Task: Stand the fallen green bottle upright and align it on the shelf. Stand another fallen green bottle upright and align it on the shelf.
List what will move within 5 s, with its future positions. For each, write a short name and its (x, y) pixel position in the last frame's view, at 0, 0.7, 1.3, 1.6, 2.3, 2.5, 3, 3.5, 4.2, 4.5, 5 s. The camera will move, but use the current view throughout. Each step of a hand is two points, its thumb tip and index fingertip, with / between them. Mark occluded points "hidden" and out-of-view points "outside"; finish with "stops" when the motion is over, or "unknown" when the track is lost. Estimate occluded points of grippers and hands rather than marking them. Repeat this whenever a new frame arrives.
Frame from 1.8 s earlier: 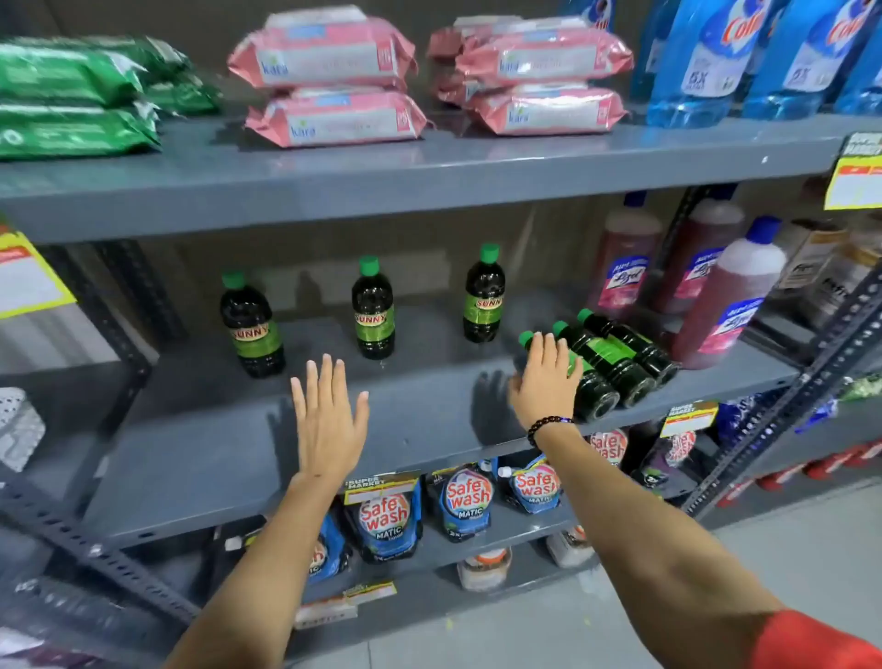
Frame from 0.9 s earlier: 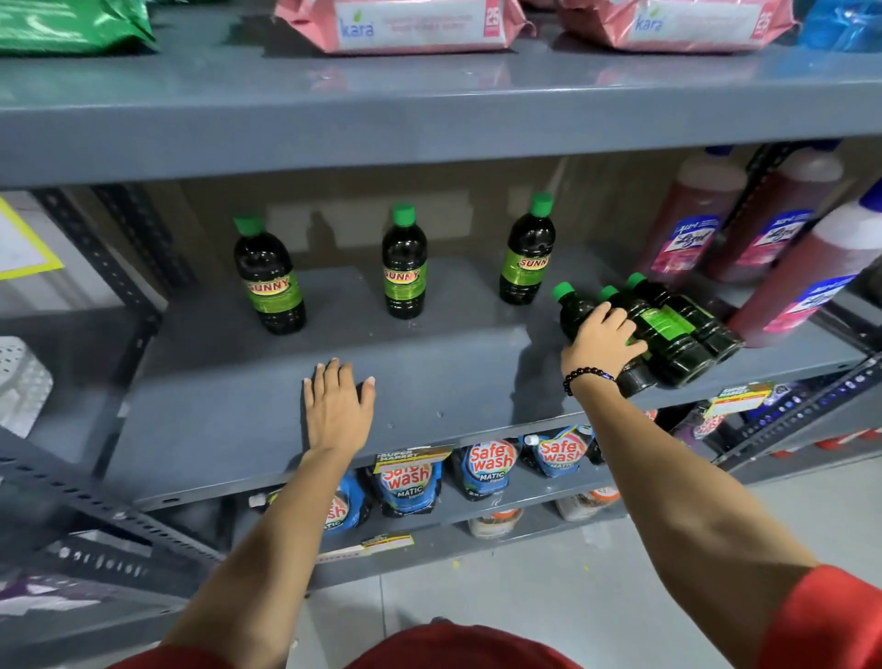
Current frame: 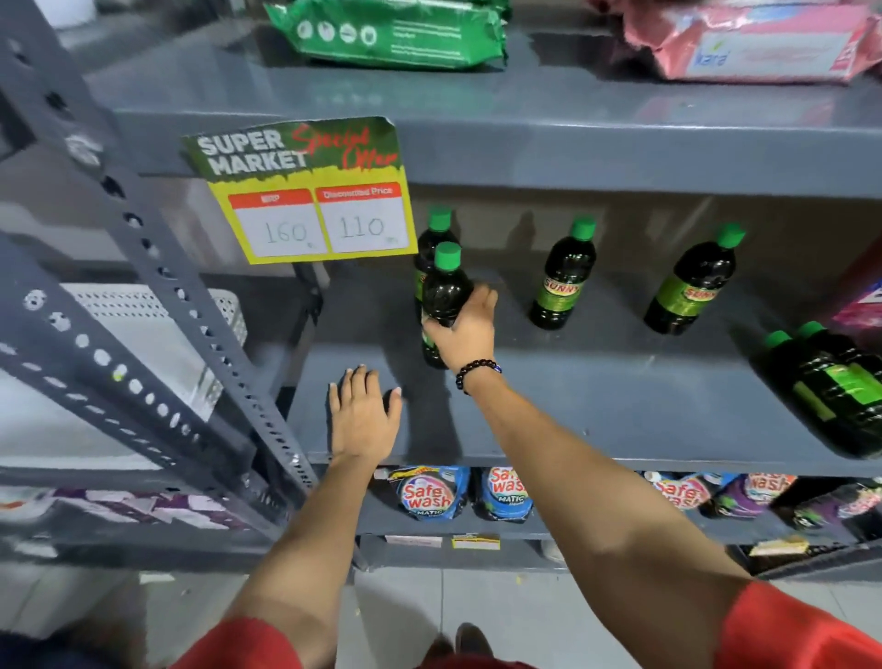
dark bottle with green cap and label: (824, 396) (824, 396) (824, 396) (824, 396) (824, 396) (824, 396) (828, 394) (791, 366) (568, 313) stops
left hand: (393, 390)/(371, 374) (413, 383)/(386, 367) (414, 386)/(390, 371) (414, 385)/(390, 370) (440, 387)/(419, 373) (497, 388)/(478, 371) (571, 395)/(544, 372) (573, 393)/(545, 370) (509, 392)/(483, 372) stops
right hand: (429, 318)/(462, 301) (433, 253)/(450, 246) (434, 261)/(435, 253) (439, 261)/(430, 247) (471, 269)/(475, 231) (576, 291)/(579, 266) (820, 386)/(851, 361) (772, 371)/(827, 364) (570, 337)/(592, 309) (574, 279)/(610, 267) (577, 272)/(590, 248)

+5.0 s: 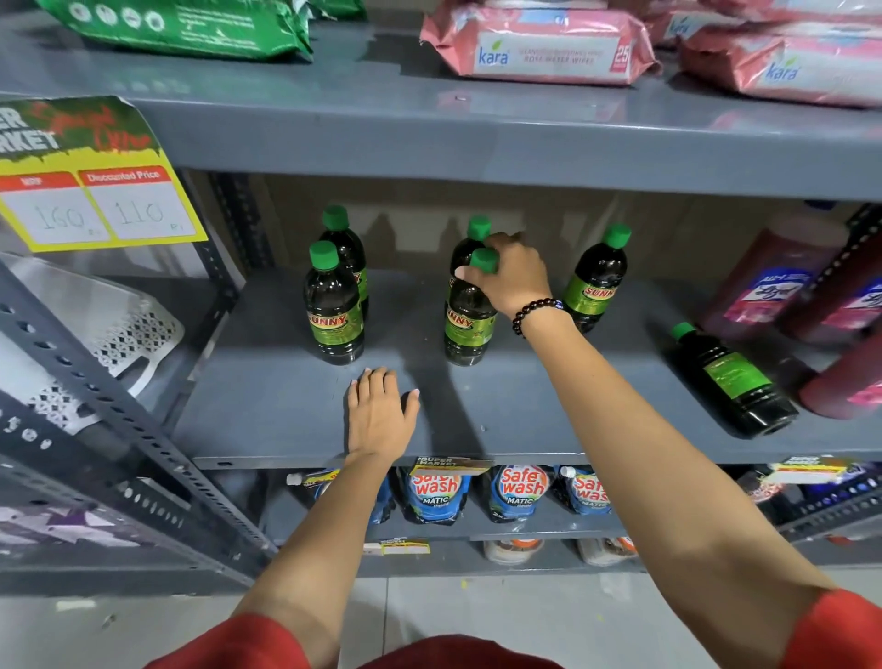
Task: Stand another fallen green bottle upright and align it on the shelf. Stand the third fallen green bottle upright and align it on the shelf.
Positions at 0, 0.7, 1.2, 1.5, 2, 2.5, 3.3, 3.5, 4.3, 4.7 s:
dark bottle with green cap and label: (733, 379) (733, 379) (733, 379) (742, 374) (727, 373) (623, 320) (615, 316) (612, 316) (608, 316) (603, 314)
left hand: (412, 391)/(389, 374) (415, 391)/(393, 373) (537, 396)/(521, 373) (566, 399)/(545, 378) (565, 396)/(546, 379) (549, 392)/(529, 373) (534, 392)/(516, 376) stops
right hand: (463, 270)/(479, 247) (480, 273)/(480, 242) (620, 312)/(630, 291) (713, 374)/(748, 350) (697, 379)/(751, 352) (604, 339)/(628, 319) (635, 271)/(612, 250) (616, 269)/(631, 256) (602, 293)/(651, 256) (574, 347)/(598, 346)

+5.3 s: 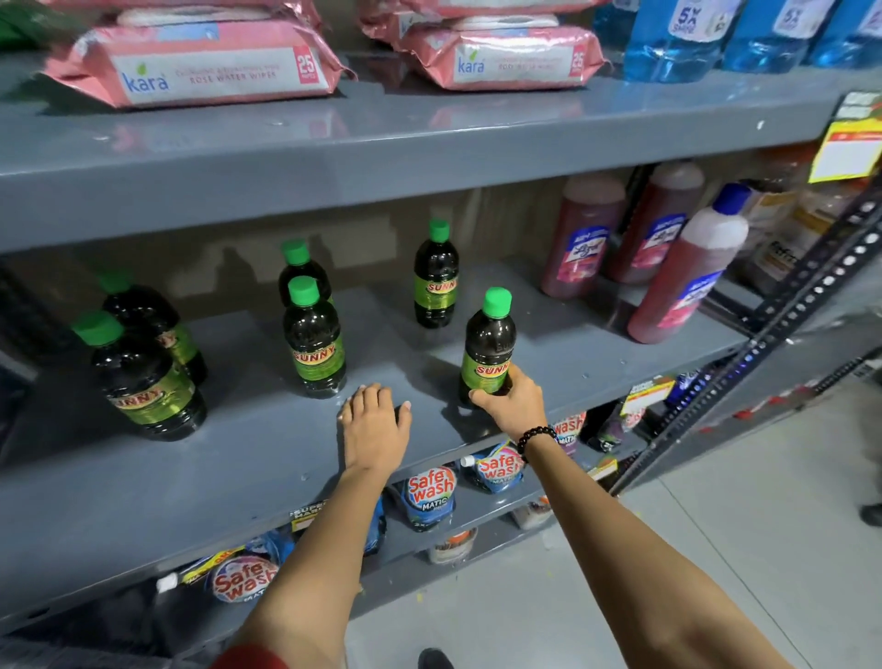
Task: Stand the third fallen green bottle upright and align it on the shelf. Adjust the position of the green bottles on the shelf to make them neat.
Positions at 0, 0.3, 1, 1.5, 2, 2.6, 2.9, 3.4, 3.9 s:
dark bottle with green cap and label: (143, 381) (143, 381) (143, 381) (143, 381) (143, 381) (143, 381) (143, 381) (139, 390) (131, 462)
dark bottle with green cap and label: (314, 339) (314, 339) (314, 339) (319, 336) (345, 397) (342, 403) stops
left hand: (402, 405)/(383, 394) (400, 403)/(381, 394) (258, 455)/(239, 443) (227, 456)/(207, 447) (228, 460)/(208, 456) (149, 493)/(125, 484) (106, 511)/(79, 504) (103, 512)/(86, 505) (109, 513)/(86, 510)
right hand: (472, 396)/(482, 377) (475, 404)/(486, 375) (327, 392)/(374, 354) (298, 372)/(333, 353) (322, 436)/(358, 402) (218, 475)/(255, 456) (108, 446)/(197, 372) (116, 422)/(168, 383) (107, 506)/(160, 438)

